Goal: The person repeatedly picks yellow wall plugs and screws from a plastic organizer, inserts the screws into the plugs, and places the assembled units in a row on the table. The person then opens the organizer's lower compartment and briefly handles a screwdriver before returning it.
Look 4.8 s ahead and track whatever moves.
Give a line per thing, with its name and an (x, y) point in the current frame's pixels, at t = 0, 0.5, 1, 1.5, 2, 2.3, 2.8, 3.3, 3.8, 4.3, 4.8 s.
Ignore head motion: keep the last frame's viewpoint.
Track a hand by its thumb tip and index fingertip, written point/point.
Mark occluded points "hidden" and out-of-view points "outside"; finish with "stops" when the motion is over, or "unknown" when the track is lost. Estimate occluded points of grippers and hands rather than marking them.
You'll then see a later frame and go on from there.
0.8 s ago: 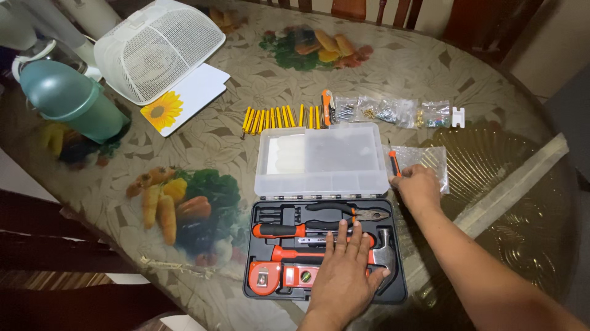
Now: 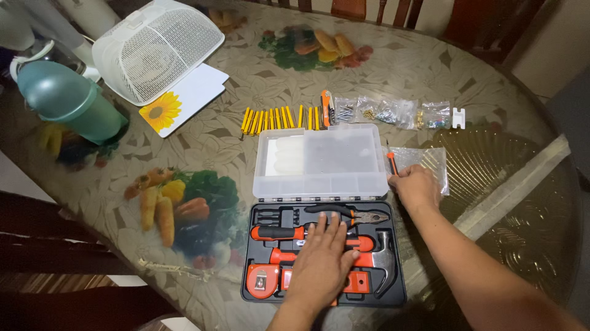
small orange and black precision screwdriver: (393, 165) (392, 164) (393, 164) (393, 166) (392, 171) (392, 169) (390, 170) (403, 154) (297, 198) (282, 219) (281, 216)
left hand: (357, 252)/(342, 221) (321, 255)/(333, 238) (308, 254)/(313, 236) (282, 244)/(286, 228) (267, 244)/(264, 220) (276, 244)/(274, 219) (291, 248)/(294, 224) (296, 239)/(295, 227) (273, 214)/(275, 204) (261, 222)/(260, 214) (256, 220)/(257, 213)
right hand: (391, 179)/(403, 177) (389, 177)/(403, 176) (391, 178)/(403, 176) (394, 179)/(405, 178) (400, 183)/(409, 175) (393, 188)/(406, 180) (392, 187)/(403, 181) (394, 174)/(397, 172) (290, 206)/(293, 199) (309, 219)/(310, 214) (305, 221)/(312, 218)

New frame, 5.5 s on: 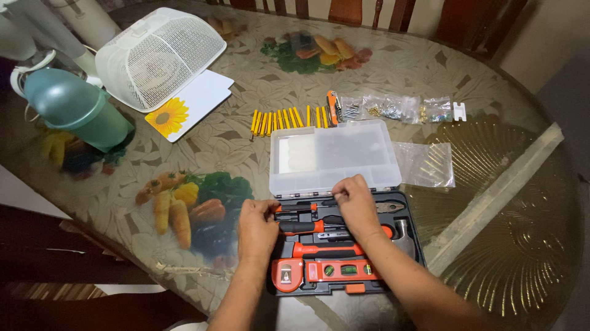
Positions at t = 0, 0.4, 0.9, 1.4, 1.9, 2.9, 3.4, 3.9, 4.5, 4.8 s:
small orange and black precision screwdriver: (297, 208) (298, 207) (301, 207) (306, 201) (358, 155) (401, 149) (396, 150) stops
left hand: (270, 215)/(275, 203) (274, 214)/(279, 205) (286, 213)/(290, 203) (277, 224)/(288, 217) (290, 217)/(297, 205) (316, 217)/(322, 193) (288, 225)/(298, 202) (301, 234)/(304, 215) (273, 234)/(278, 223) (269, 235)/(274, 223)
right hand: (336, 195)/(335, 192) (338, 201)/(332, 200) (319, 208)/(321, 206) (330, 198)/(332, 199) (382, 164)/(381, 162) (411, 167)/(413, 168) (410, 172)/(412, 169) (396, 173)/(403, 162) (310, 232)/(309, 223) (309, 233)/(307, 225)

